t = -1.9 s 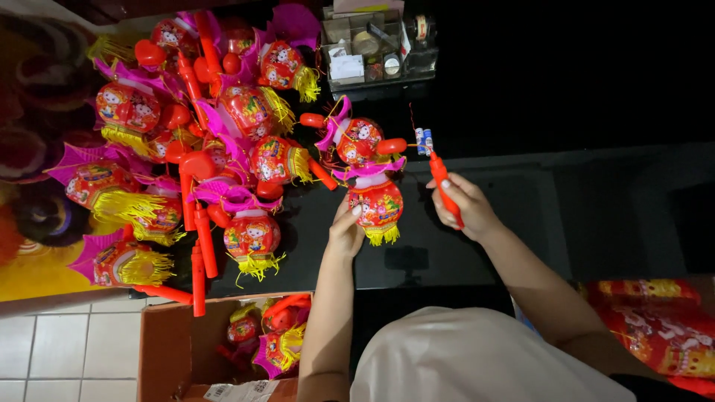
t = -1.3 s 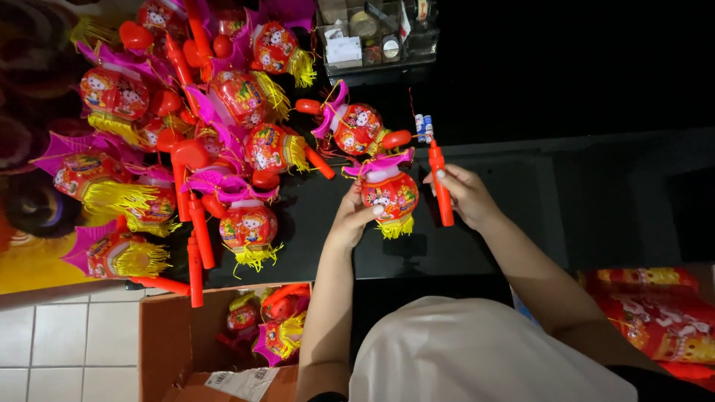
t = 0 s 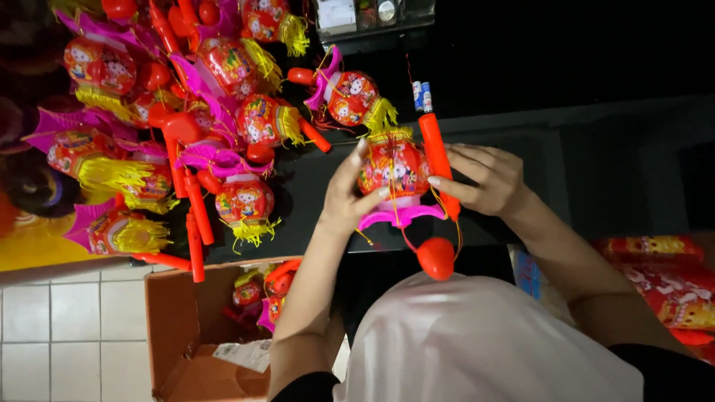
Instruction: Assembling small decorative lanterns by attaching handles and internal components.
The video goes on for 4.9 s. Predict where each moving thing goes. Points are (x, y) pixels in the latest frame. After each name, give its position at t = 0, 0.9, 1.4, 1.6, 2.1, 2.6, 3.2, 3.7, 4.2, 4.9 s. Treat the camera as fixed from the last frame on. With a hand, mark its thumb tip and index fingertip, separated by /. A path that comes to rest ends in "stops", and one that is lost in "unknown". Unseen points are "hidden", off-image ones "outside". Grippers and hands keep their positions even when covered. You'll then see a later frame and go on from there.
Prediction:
red lantern with pink roof and yellow tassel: (394, 171) (414, 188) (393, 184) (396, 186) (350, 173) (324, 131) stops
red plastic handle tube: (439, 160) (450, 212) (462, 163) (443, 168) (450, 166) (435, 145) (438, 137) (433, 127) (427, 117) (426, 118)
left hand: (385, 191)/(382, 186) (429, 219)/(414, 171) (362, 171)/(394, 163) (397, 212)/(378, 159) (357, 173)/(324, 163) (431, 144)/(420, 134) (425, 121)/(430, 105) (404, 115)/(409, 101) (394, 110)/(399, 95) (389, 108)/(397, 94)
right hand: (452, 193)/(431, 184) (445, 214)/(439, 214) (472, 133)/(446, 147) (445, 163)/(437, 152) (441, 147)/(429, 142) (432, 134)/(419, 126) (429, 131)/(416, 131) (431, 135)/(423, 127) (435, 128)/(442, 131) (438, 130)/(442, 117)

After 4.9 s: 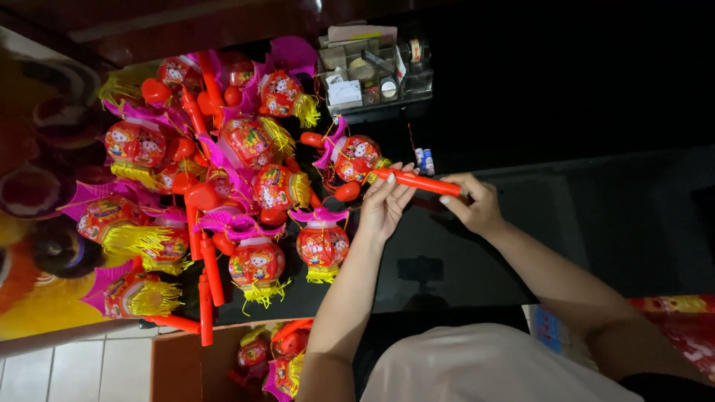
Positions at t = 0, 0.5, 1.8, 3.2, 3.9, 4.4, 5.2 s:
red plastic handle tube: (429, 184) (429, 185) (428, 187) (399, 198) (402, 200) (405, 202) (409, 203)
blue and white battery: (420, 160) (420, 160) (420, 160) (420, 160) (418, 169) (436, 163) (425, 164)
blue and white battery: (429, 161) (429, 161) (429, 161) (429, 161) (433, 171) (436, 179) (439, 177)
left hand: (394, 177)/(401, 163) (395, 177)/(402, 164) (392, 172)/(404, 169) (400, 179)/(391, 182) (406, 182)/(396, 185) (410, 186)/(399, 189) (415, 193)/(402, 194)
right hand: (441, 195)/(444, 184) (441, 198)/(444, 184) (438, 196)/(433, 191) (434, 172)/(445, 141) (416, 177)/(420, 163) (422, 164)/(416, 162) (435, 151)/(432, 144)

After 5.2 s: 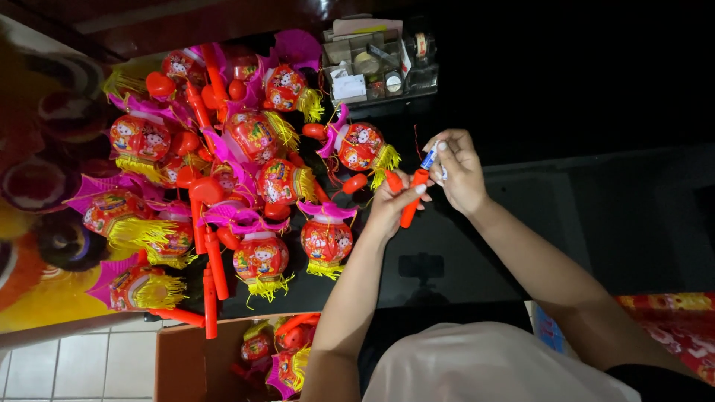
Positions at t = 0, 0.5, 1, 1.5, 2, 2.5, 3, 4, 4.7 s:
red plastic handle tube: (413, 198) (411, 197) (410, 197) (412, 198) (412, 199) (413, 200) (411, 198) (413, 190) (425, 188)
blue and white battery: (444, 172) (438, 162) (433, 152) (427, 159) (445, 154) (437, 156) hidden hidden hidden
left hand: (420, 188)/(406, 188) (417, 184)/(404, 186) (417, 183)/(403, 186) (422, 185)/(407, 187) (421, 184)/(407, 187) (423, 186)/(409, 187) (419, 182)/(406, 187) (376, 163)/(387, 162) (400, 174)/(401, 160)
right hand: (440, 145)/(437, 138) (423, 158)/(416, 153) (430, 149)/(425, 139) (427, 152)/(433, 140) (427, 154)/(428, 150) (423, 168)/(429, 136) (419, 158)/(404, 159) (410, 199)/(406, 179) (422, 193)/(417, 177)

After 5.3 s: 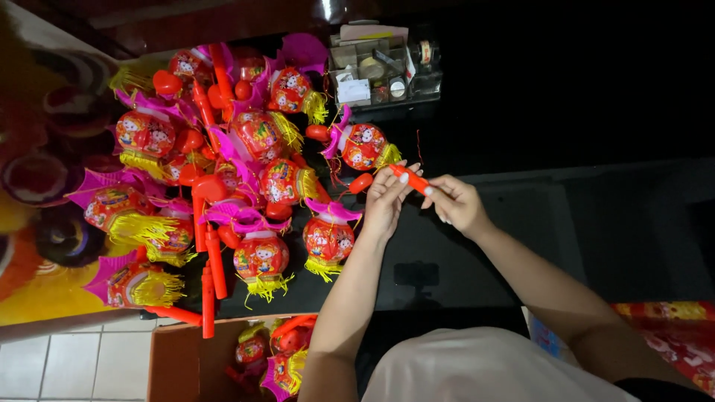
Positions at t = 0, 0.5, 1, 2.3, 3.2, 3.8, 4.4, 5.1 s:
red lantern with pink roof and yellow tassel: (328, 238) (328, 238) (328, 238) (328, 238) (328, 238) (328, 238) (328, 238) (353, 243)
red plastic handle tube: (425, 188) (429, 191) (430, 200) (433, 209) (434, 200) (426, 198) (429, 197) (437, 214)
left hand: (407, 176)/(405, 163) (410, 179)/(404, 166) (414, 183)/(409, 165) (412, 200)/(413, 176) (413, 181)/(415, 163) (416, 183)/(415, 168) (415, 183)/(416, 171) (368, 241)/(327, 209)
right hand: (426, 192)/(426, 186) (424, 199)/(428, 190) (427, 193)/(425, 188) (429, 190)/(442, 226) (429, 186)/(418, 190) (426, 188)/(424, 208) (426, 184)/(426, 205) (428, 192)/(425, 202)

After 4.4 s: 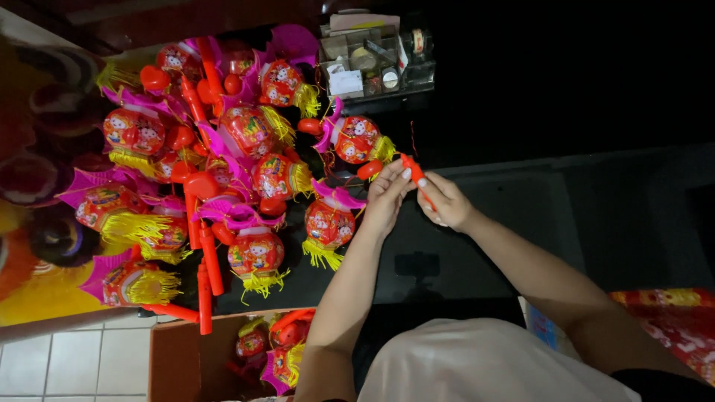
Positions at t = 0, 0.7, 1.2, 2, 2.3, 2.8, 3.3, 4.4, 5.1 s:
red lantern with pink roof and yellow tassel: (330, 222) (342, 229) (380, 225) (399, 226) (390, 232) (402, 233) (400, 243) (394, 242) (350, 241)
red plastic handle tube: (423, 189) (432, 206) (443, 207) (452, 215) (452, 236) (439, 220) (442, 224) (471, 231) (447, 214)
left hand: (409, 174)/(409, 162) (362, 235)/(320, 203) (371, 221)/(363, 201) (410, 257)/(384, 213) (401, 260)/(378, 226) (381, 252)/(373, 243) (413, 273)/(390, 212) (406, 238)/(384, 212) (359, 227)/(328, 204)
right hand: (420, 176)/(420, 197) (421, 183)/(419, 193) (443, 183)/(430, 197) (443, 219)/(445, 211) (446, 240)/(444, 221) (449, 245)/(439, 224) (441, 243)/(452, 200) (459, 237)/(480, 220) (440, 211)/(437, 185)

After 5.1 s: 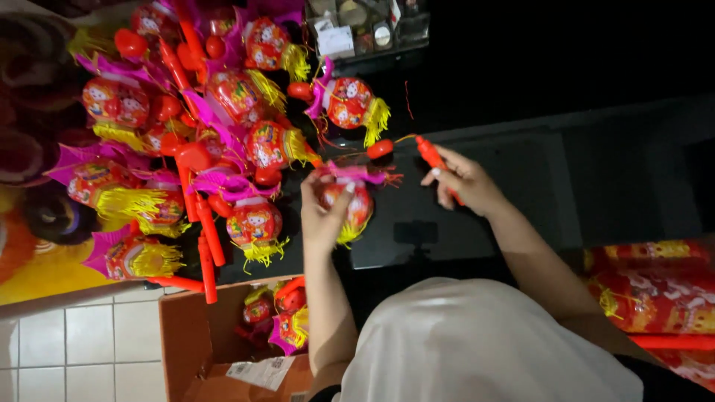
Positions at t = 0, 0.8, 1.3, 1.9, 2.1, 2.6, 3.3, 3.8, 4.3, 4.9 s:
red lantern with pink roof and yellow tassel: (346, 203) (312, 206) stops
red plastic handle tube: (444, 175) (442, 172) (435, 157) (438, 156) (437, 157) (438, 156) (441, 159) (411, 176) (387, 186) (458, 127)
left hand: (355, 191)/(323, 169) (428, 152)/(436, 135) (407, 145)/(411, 127) (407, 146)/(410, 130) (406, 145)/(410, 130) (407, 146)/(410, 130) (408, 143)/(411, 131) (384, 128)/(399, 133) (377, 130)/(392, 130) (387, 129)/(403, 130)
right hand: (436, 172)/(433, 146) (437, 164)/(428, 164) (440, 162)/(439, 144) (441, 163)/(449, 150) (450, 157)/(449, 175) (453, 157)/(453, 170) (443, 163)/(447, 168) (422, 186)/(416, 179) (383, 187)/(379, 179) (457, 105)/(457, 101)

